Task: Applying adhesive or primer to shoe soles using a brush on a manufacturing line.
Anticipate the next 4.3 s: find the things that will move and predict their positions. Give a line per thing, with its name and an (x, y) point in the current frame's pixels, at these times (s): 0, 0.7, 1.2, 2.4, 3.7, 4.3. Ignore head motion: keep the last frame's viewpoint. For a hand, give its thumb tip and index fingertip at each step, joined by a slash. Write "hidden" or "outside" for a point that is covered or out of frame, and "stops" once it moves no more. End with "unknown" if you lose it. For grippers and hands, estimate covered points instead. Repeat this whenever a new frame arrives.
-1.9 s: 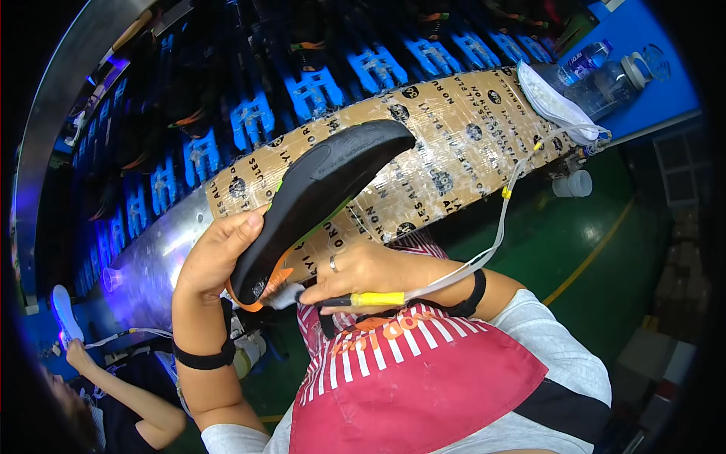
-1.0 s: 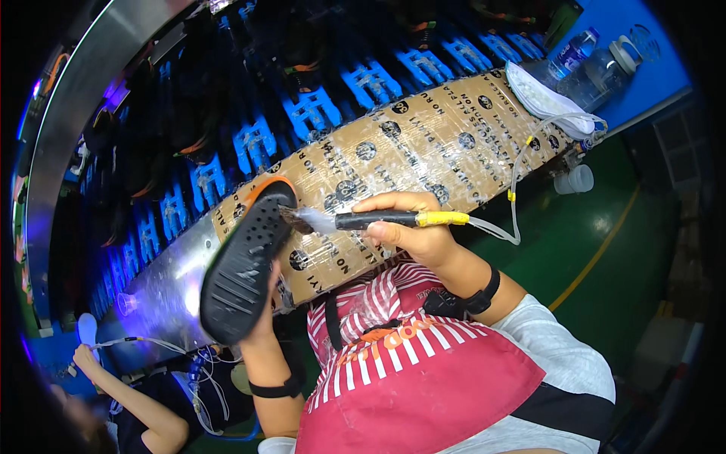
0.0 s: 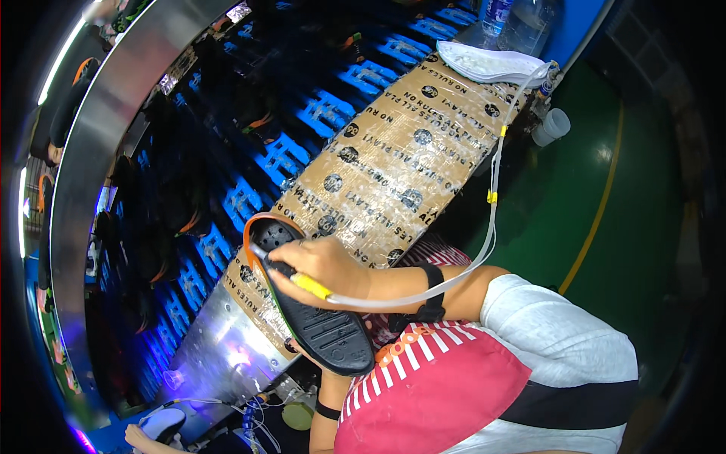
glue brush with yellow-taped handle and tube: (286, 271) (280, 292) (275, 291) (314, 358) (347, 354) (350, 354)
black shoe sole with orange and green trim: (304, 297) (291, 301) (279, 300) (221, 305) (277, 272) (304, 288)
left hand: (301, 328)/(323, 299) (293, 341)/(310, 308) (274, 341)/(270, 315) (239, 355)/(239, 290) (225, 325)/(254, 278) (258, 307)/(277, 282)
right hand: (276, 274)/(281, 261) (272, 303)/(266, 285) (264, 300)/(262, 282) (314, 369)/(294, 358) (354, 349)/(328, 360) (352, 353)/(331, 361)

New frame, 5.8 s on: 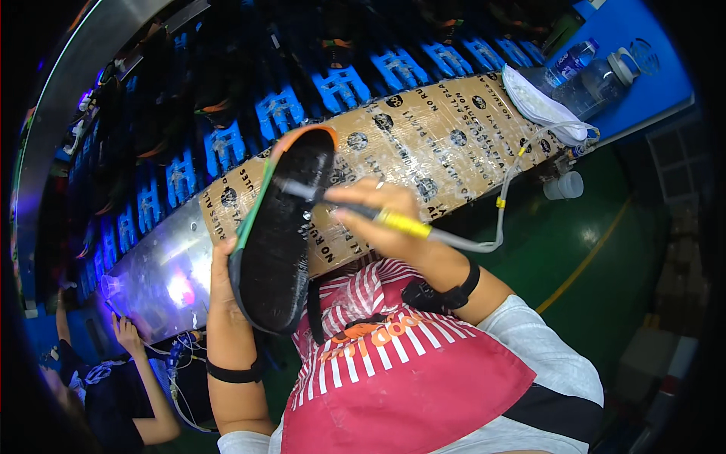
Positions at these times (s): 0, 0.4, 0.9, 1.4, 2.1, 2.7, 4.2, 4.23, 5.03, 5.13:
glue brush with yellow-taped handle and tube: (352, 207) (346, 305) (374, 148) (382, 145) (375, 153) (374, 155) (375, 154) (376, 152) (374, 185) (376, 192)
black shoe sole with orange and green trim: (279, 230) (250, 217) (243, 243) (202, 241) hidden hidden hidden hidden hidden hidden
left hand: (230, 232)/(268, 212) (205, 225)/(238, 213) (191, 288)/(211, 257) (205, 300)/(157, 285) unknown
right hand: (338, 218)/(332, 195) (343, 308)/(323, 304) (384, 144)/(373, 137) (394, 142)/(384, 138) (381, 150)/(374, 145) (379, 154)/(373, 150) (378, 150)/(371, 147) (379, 150)/(372, 147) (371, 188)/(362, 174) (363, 199)/(354, 184)

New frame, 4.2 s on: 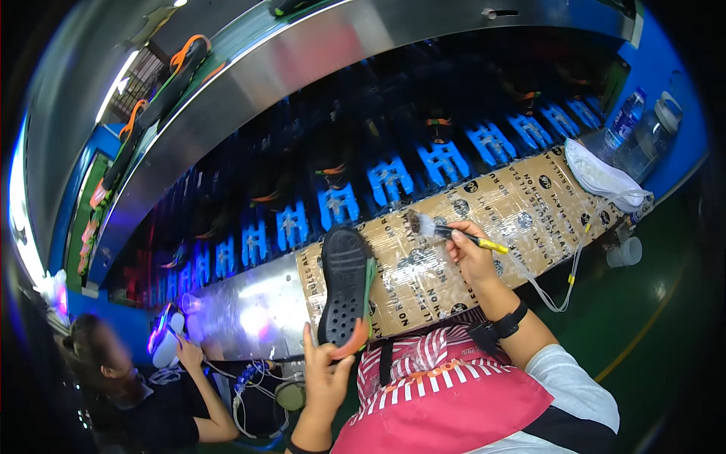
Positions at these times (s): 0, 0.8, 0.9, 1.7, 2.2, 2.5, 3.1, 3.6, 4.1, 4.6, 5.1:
glue brush with yellow-taped handle and tube: (453, 234) (446, 266) (446, 274) (357, 336) (352, 359) (356, 353) (366, 363) (373, 368) (381, 367) (377, 357) (382, 363)
black shoe sole with orange and green trim: (345, 288) (351, 289) (347, 294) (338, 298) (321, 288) (306, 287) (280, 292) (272, 275) (353, 271) (375, 279) (378, 289)
left hand: (347, 360)/(335, 351) (335, 319)/(373, 298) (334, 321)/(374, 298) (333, 332)/(363, 307) (315, 328)/(352, 307) (306, 321)/(342, 297) (286, 315)/(311, 287) (270, 317)/(314, 286) (309, 307)/(337, 298) (323, 301)/(346, 298) (332, 301)/(352, 300)
right hand: (455, 232)/(450, 229) (443, 270)/(438, 257) (436, 279)/(431, 266) (351, 343)/(345, 329) (355, 357)/(344, 346) (356, 358)/(349, 348) (358, 373)/(349, 360) (367, 374)/(355, 362) (373, 376)/(358, 366) (370, 365)/(356, 355) (376, 367)/(361, 359)

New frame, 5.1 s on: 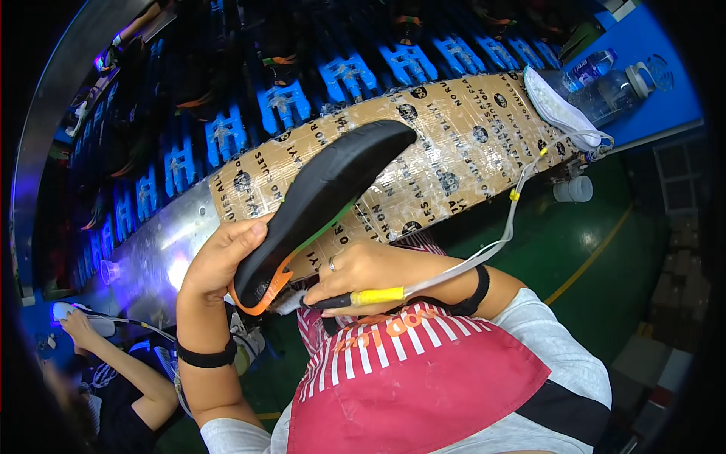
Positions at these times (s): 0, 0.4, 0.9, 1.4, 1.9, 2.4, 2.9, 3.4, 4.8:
glue brush with yellow-taped handle and tube: (335, 301) (347, 269) (371, 206) (344, 190) (300, 209) (293, 216) (277, 246) (283, 260) (317, 297)
black shoe sole with orange and green trim: (318, 204) (258, 173) (246, 232) (288, 227) (288, 231) (276, 219) (264, 207) (252, 194) (186, 208)
left hand: (261, 225)/(285, 222) (223, 209)/(255, 199) (215, 254)/(237, 219) (246, 262)/(300, 221) (260, 265)/(303, 237) unknown
right hand: (328, 307)/(307, 299) (343, 288)/(325, 272) (365, 220)/(351, 197) (326, 198)/(321, 183) (290, 213)/(294, 196) (289, 222)/(287, 201) (275, 251)/(271, 229) (278, 280)/(276, 260) (314, 326)/(289, 304)

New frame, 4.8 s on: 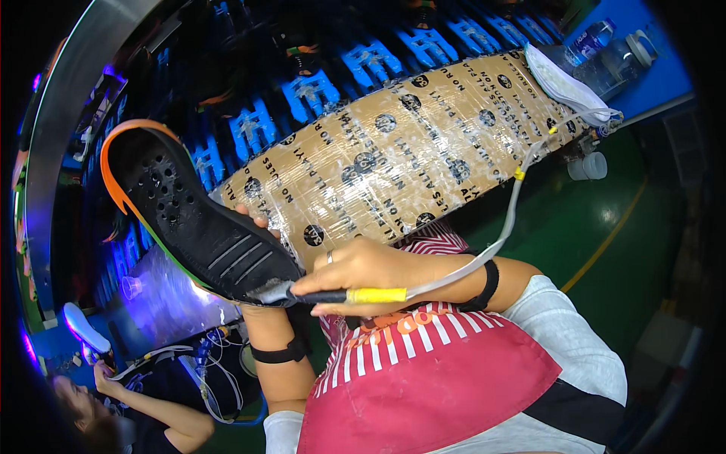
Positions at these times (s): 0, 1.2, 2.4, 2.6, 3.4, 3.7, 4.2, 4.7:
glue brush with yellow-taped handle and tube: (327, 296) (353, 321) (355, 258) (370, 199) (418, 121) (409, 131) (411, 131) (401, 137)
black shoe sole with orange and green trim: (195, 221) (324, 235) (301, 241) (305, 233) (259, 228) (241, 226) (78, 305) hidden
left hand: (202, 271)/(232, 208) (272, 221)/(294, 205) (251, 228)/(279, 223) (254, 226)/(283, 213) (210, 298)/(216, 261) (259, 293)/(195, 281) (109, 426)/(83, 383) unknown
right hand: (326, 324)/(300, 305) (360, 316)/(329, 316) (348, 276)/(330, 256) (357, 210)/(347, 196) (412, 123)/(405, 113) (409, 130)/(401, 120) (412, 130)/(403, 121) (405, 137)/(397, 127)

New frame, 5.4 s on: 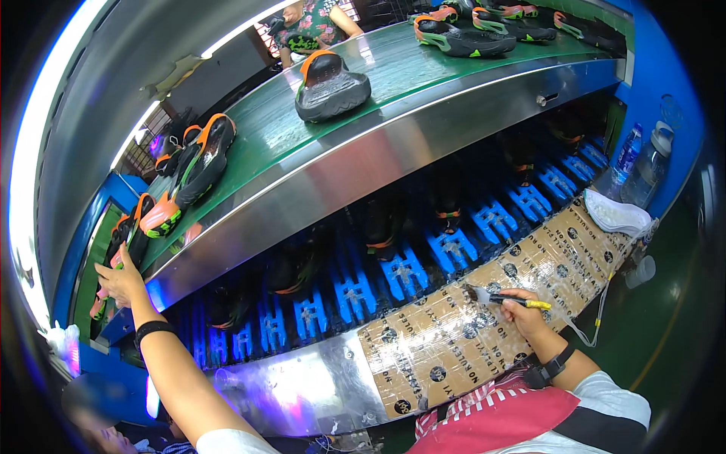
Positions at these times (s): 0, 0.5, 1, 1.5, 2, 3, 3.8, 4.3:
glue brush with yellow-taped handle and tube: (506, 299) (503, 299) (507, 298) (521, 302) (517, 309) (467, 375) (461, 396) (453, 415)
black shoe sole with orange and green trim: (165, 211) (152, 210) (281, 373) (399, 349) (416, 361) (430, 373) (406, 375) (384, 368)
left hand: (127, 245)/(101, 264) (138, 215)/(139, 212) outside (386, 397)/(380, 395) (403, 403)/(410, 382) (425, 392)/(446, 372) (403, 402)/(428, 376) (387, 399)/(420, 374)
right hand: (505, 303)/(500, 296) (500, 303)/(494, 295) (505, 300)/(497, 291) (519, 304)/(514, 295) (515, 313)/(508, 302) (461, 376)/(461, 364) (454, 399)/(451, 386) (445, 416)/(438, 403)

